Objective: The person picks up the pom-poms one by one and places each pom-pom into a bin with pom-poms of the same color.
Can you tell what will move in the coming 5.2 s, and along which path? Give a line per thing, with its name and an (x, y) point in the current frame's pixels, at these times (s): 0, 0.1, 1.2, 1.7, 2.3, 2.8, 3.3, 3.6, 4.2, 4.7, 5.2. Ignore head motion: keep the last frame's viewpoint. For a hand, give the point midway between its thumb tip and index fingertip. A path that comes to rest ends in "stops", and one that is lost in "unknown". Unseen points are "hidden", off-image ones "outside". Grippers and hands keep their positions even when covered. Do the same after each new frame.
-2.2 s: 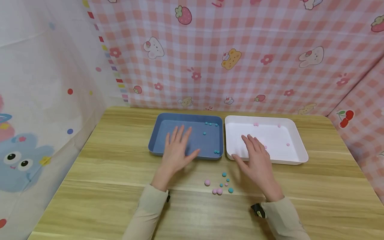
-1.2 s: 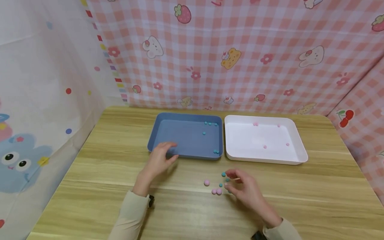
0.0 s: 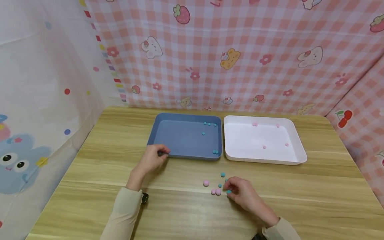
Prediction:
large teal pom-pom: (229, 192) (229, 192) (225, 173) (218, 159) (208, 149) (200, 142) (191, 138) (188, 137) (172, 149) stops
right hand: (224, 189) (224, 189) (221, 171) (215, 156) (205, 147) (198, 140) (191, 137) (188, 135) (186, 132) (198, 137) (211, 152)

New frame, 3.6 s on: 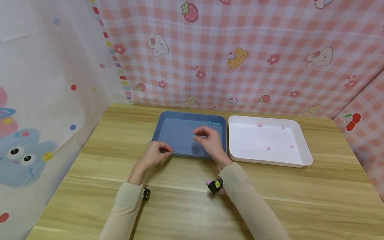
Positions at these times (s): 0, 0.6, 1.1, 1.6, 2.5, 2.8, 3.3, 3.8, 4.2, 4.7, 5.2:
large teal pom-pom: (194, 136) (177, 147) stops
medium teal pom-pom: (226, 175) (226, 175) (226, 175) (226, 175) (226, 175) (226, 175) (226, 174) (224, 172) (219, 158) (210, 146) (202, 137)
right hand: (193, 134) (191, 131) (203, 136) (216, 152) (222, 167) (222, 169) (222, 170) (221, 167) (216, 155) (207, 143) (200, 134)

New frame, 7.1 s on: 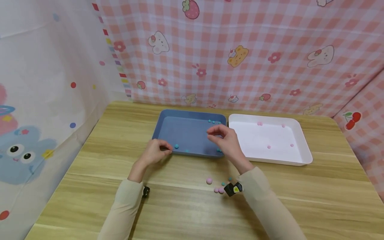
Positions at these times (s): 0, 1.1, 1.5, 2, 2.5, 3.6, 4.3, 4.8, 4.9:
small teal pom-pom: (230, 179) (230, 179) (230, 179) (230, 179) (229, 179) (229, 177) (228, 176) (225, 167) (223, 162)
right hand: (206, 134) (226, 162) (226, 170) (226, 174) (226, 175) (227, 173) (227, 173) (223, 165) (221, 160)

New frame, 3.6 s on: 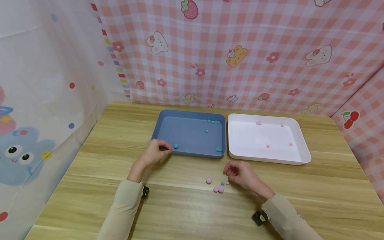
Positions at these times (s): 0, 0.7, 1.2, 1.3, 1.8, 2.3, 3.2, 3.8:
small teal pom-pom: (228, 177) (228, 176) (224, 167) (222, 162) (208, 142) (176, 143) stops
right hand: (226, 172) (226, 173) (222, 164) (220, 160) (205, 140) (199, 131) (212, 149) (219, 172)

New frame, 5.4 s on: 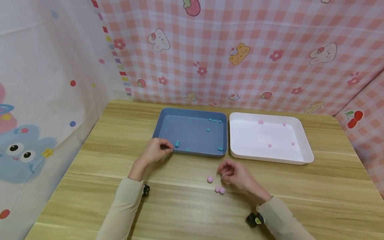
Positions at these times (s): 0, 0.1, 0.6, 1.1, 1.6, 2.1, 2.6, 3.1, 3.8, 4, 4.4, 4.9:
small teal pom-pom: (223, 177) (221, 173) (218, 155) (211, 144) (207, 139) (200, 146) hidden hidden hidden hidden hidden hidden
left hand: (172, 149) (172, 149) (172, 149) (172, 148) (172, 149) (173, 148) (172, 149) (173, 149) (176, 146) (179, 146) (191, 152) (203, 163)
right hand: (220, 172) (219, 168) (216, 151) (209, 140) (205, 134) (204, 132) (211, 133) (223, 136) (250, 143) (258, 144) (274, 149) (280, 154)

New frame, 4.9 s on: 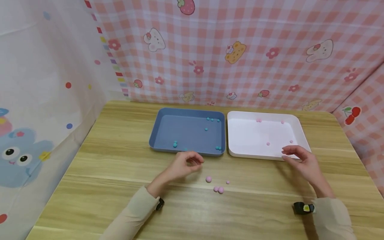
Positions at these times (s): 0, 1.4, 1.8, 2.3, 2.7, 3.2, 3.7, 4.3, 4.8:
large pink pom-pom: (208, 179) (212, 179) (224, 166) (245, 143) (252, 136) (260, 128) (268, 144) stops
left hand: (201, 163) (211, 177) (223, 165) (242, 143) (247, 136) (253, 128) (255, 122) (247, 130) (236, 145)

